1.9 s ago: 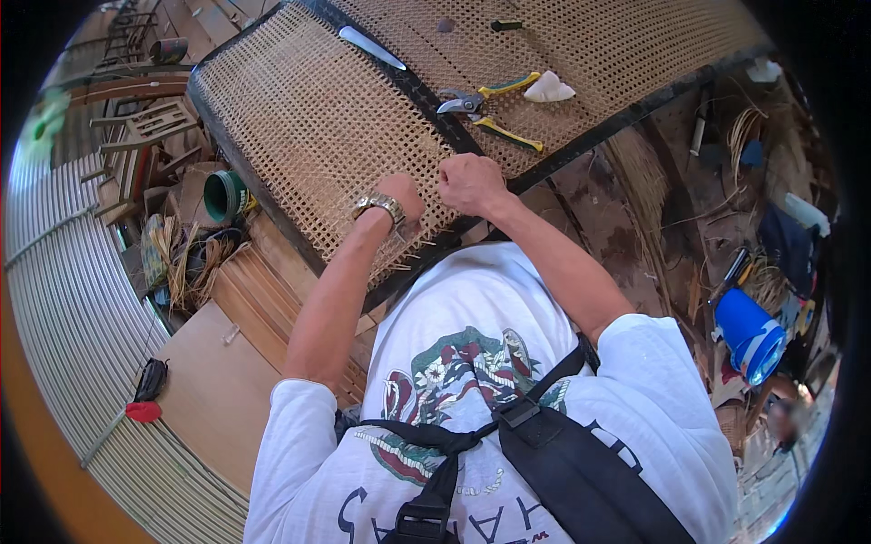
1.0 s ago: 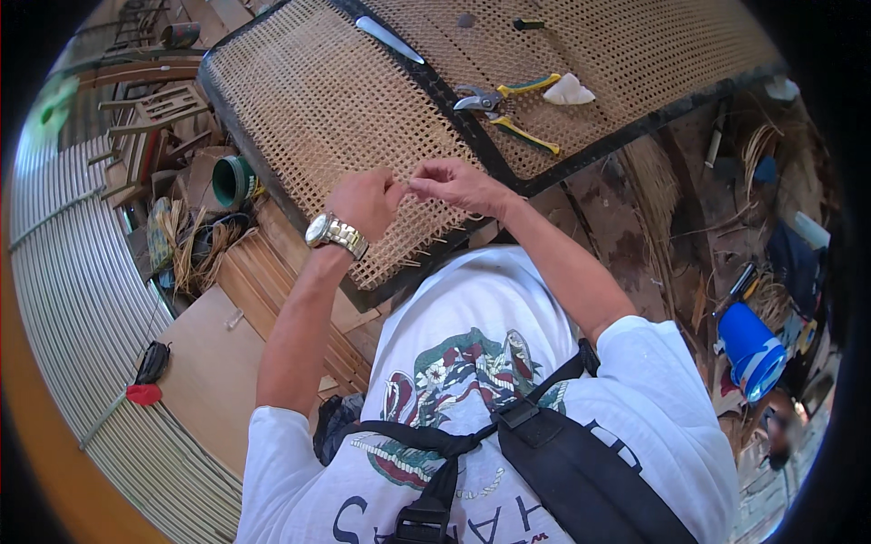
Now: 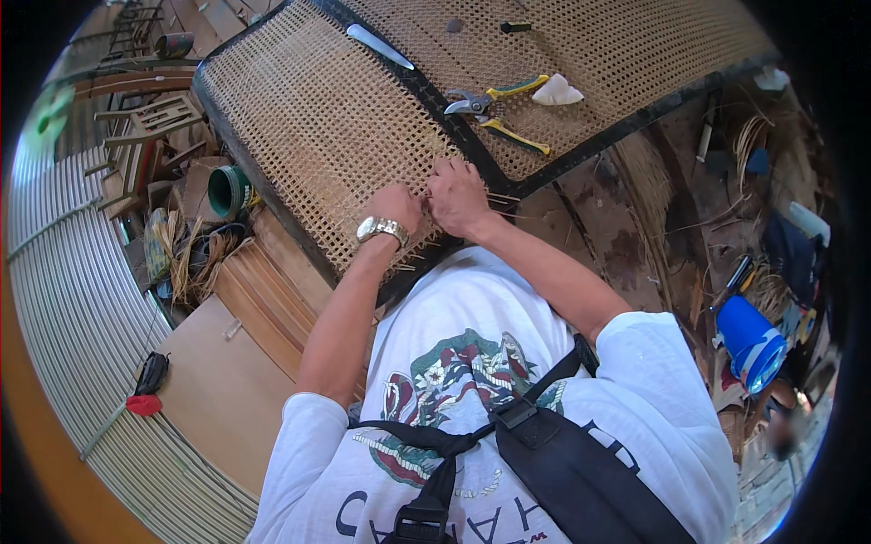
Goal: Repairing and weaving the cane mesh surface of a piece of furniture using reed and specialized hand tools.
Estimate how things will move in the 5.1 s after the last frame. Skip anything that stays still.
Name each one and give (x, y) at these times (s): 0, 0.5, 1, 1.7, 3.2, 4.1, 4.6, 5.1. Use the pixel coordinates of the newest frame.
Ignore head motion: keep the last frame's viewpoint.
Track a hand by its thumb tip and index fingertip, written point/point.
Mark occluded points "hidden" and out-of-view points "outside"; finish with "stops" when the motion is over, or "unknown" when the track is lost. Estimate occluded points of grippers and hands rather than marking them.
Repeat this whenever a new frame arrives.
small silver metal weaving tool: hidden hidden (408, 203) hidden (413, 181) (332, 184) (246, 188) (226, 178)
long thin reed strand: (423, 199) (391, 186) (417, 189) (424, 191) (444, 171) (382, 199) (277, 196) (510, 219)
left hand: (419, 197)/(409, 207) (386, 186)/(365, 197) (397, 206)/(392, 206) (400, 196)/(395, 194) (407, 195)/(393, 199) (348, 198)/(324, 201) (265, 197)/(247, 204) (244, 171)/(237, 181)
right hand: (435, 201)/(435, 192) (404, 183)/(396, 182) (416, 176)/(416, 178) (428, 189)/(433, 187) (463, 167)/(461, 167) (451, 203)/(451, 198) (508, 228)/(514, 216) (540, 223)/(548, 239)

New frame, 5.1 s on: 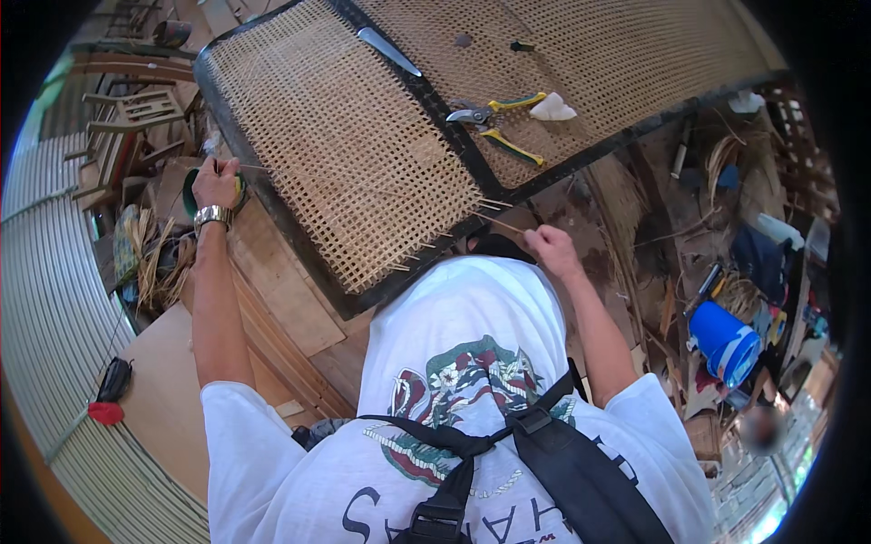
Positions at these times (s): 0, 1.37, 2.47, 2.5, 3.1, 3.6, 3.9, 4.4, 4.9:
small silver metal weaving tool: (215, 163) hidden hidden hidden hidden (382, 193) hidden hidden hidden
long thin reed strand: (501, 224) (461, 176) (418, 203) (418, 203) (406, 187) (398, 194) (408, 199) (399, 196) (364, 183)
left hand: (235, 158)/(225, 168) (367, 189)/(372, 187) (390, 203)/(384, 220) (390, 202)/(383, 218) (392, 196)/(377, 205) (371, 199)/(365, 204) (379, 200)/(370, 205) (389, 194)/(376, 206) (353, 188)/(332, 196)
right hand: (526, 231)/(532, 247) (515, 120)/(508, 121) (427, 181)/(431, 183) (427, 180)/(431, 183) (414, 191)/(417, 187) (403, 187)/(411, 185) (405, 184)/(416, 184) (405, 199)/(408, 195) (377, 181)/(377, 171)

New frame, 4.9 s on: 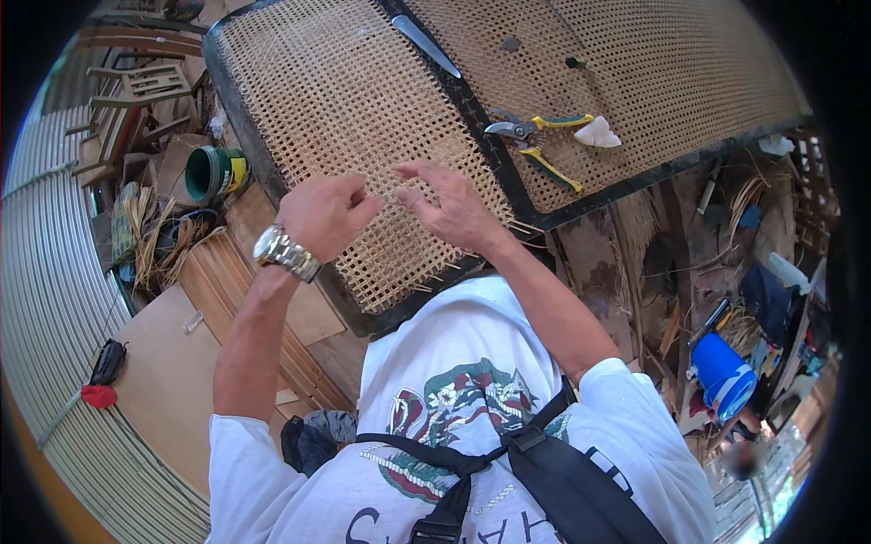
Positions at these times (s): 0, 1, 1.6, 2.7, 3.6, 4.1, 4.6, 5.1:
small silver metal weaving tool: hidden hidden hidden (401, 191) (320, 172) (305, 155) (232, 132) (388, 173)
long thin reed strand: (391, 197) (420, 207) (393, 203) (442, 210) (387, 200) (381, 196) (301, 162) (524, 232)
left hand: (379, 204)/(354, 209) (394, 211)/(387, 217) (365, 200)/(346, 205) (398, 203)/(383, 203) (334, 183)/(311, 183) (310, 167)/(286, 169) (256, 147)/(238, 142) (379, 187)/(368, 178)
right hand: (405, 195)/(405, 182) (427, 194)/(433, 196) (419, 211)/(425, 200) (461, 205)/(471, 219) (445, 218)/(444, 210) (445, 215)/(450, 215) (515, 233)/(529, 227) (541, 240)/(544, 248)

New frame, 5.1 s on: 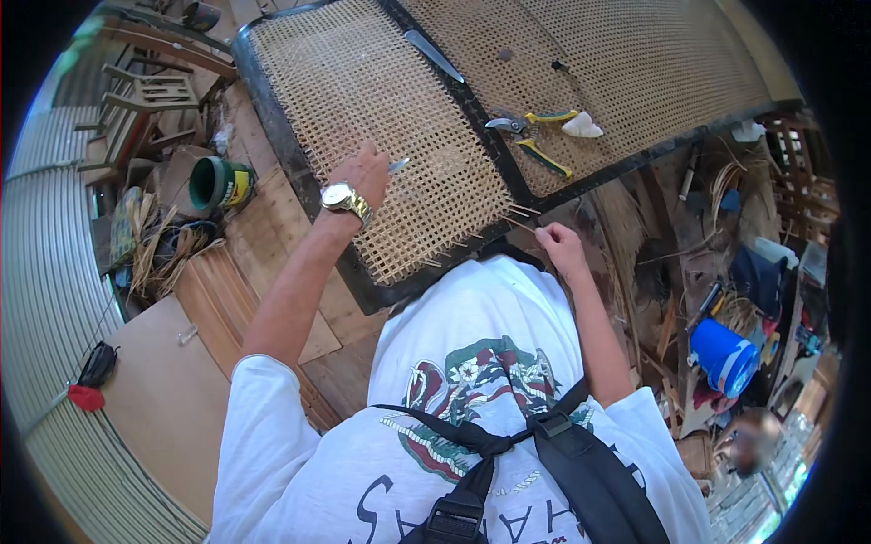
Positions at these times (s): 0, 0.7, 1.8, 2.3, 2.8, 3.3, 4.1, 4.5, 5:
small silver metal weaving tool: (397, 166) (253, 138) (249, 112) (368, 185) (399, 194) (400, 195) (394, 189) (391, 186) hidden
long thin reed strand: (520, 224) (575, 252) (347, 150) (432, 194) (438, 193) (427, 189) (389, 174) (405, 183) (415, 191)
left hand: (388, 178)/(378, 171) (261, 153)/(248, 152) (294, 120)/(289, 133) (364, 186)/(355, 194) (389, 194)/(378, 206) (396, 196)/(382, 208) (381, 179)/(360, 189) (381, 184)/(370, 192) (388, 186)/(381, 189)
right hand: (536, 230)/(539, 239) (632, 311)/(641, 311) (409, 183)/(407, 179) (450, 176)/(446, 186) (461, 178)/(458, 178) (446, 176)/(448, 180) (398, 173)/(399, 172) (410, 181)/(416, 182) (423, 181)/(430, 183)

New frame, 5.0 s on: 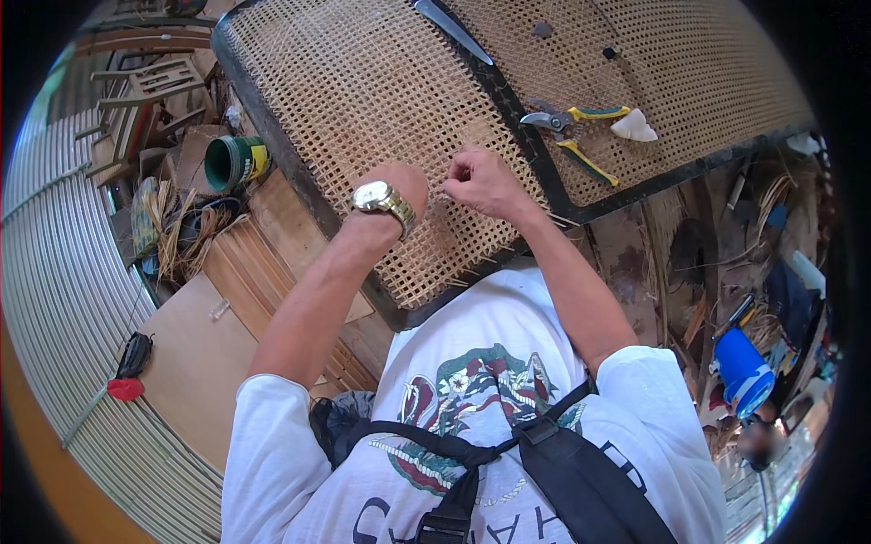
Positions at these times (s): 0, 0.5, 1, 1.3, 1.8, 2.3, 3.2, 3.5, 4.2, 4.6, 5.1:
small silver metal weaving tool: hidden hidden hidden hidden (391, 189) hidden hidden (372, 167) (398, 188) (390, 180) (379, 169)
long thin reed strand: (441, 194) (439, 193) (434, 194) (384, 194) (424, 192) (430, 192) (369, 173) (421, 184) (408, 186) (382, 182) (443, 198)
left hand: (409, 193)/(402, 194) (409, 209)/(402, 206) (419, 196)/(400, 203) (332, 179)/(312, 190) (387, 189)/(375, 194) (400, 191)/(398, 191) (320, 175)/(296, 188) (368, 170)/(353, 180) (388, 186)/(377, 202) (346, 177)/(325, 185) (377, 182)/(357, 176)
right hand: (450, 184)/(458, 184) (449, 184)/(458, 183) (436, 197)/(443, 193) (436, 204)/(439, 188) (427, 179)/(431, 178) (439, 178)/(444, 179) (421, 172)/(421, 168) (418, 167)/(424, 170) (411, 180)/(422, 180) (417, 192)/(421, 188) (443, 200)/(459, 200)

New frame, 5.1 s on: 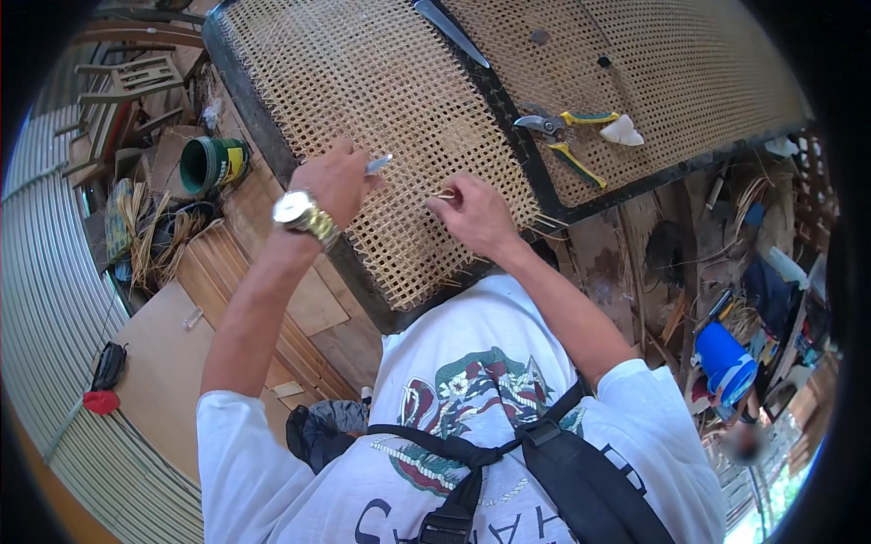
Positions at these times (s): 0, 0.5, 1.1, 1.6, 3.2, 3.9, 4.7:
small silver metal weaving tool: (378, 165) (348, 146) (289, 140) (376, 185) hidden hidden (356, 162)
long thin reed strand: (438, 197) (406, 184) (343, 149) (401, 183) (404, 185) (387, 182) (456, 213)
left hand: (376, 177)/(355, 171) (350, 160)/(336, 162) (291, 138)/(271, 163) (363, 184)/(352, 191) (369, 197)/(367, 197) (381, 182)/(357, 191) (372, 181)/(345, 173)
right hand: (439, 200)/(453, 201) (445, 205)/(444, 197) (381, 152)/(376, 155) (418, 172)/(418, 175) (417, 168)/(421, 169) (399, 182)/(404, 181) (534, 244)/(545, 229)

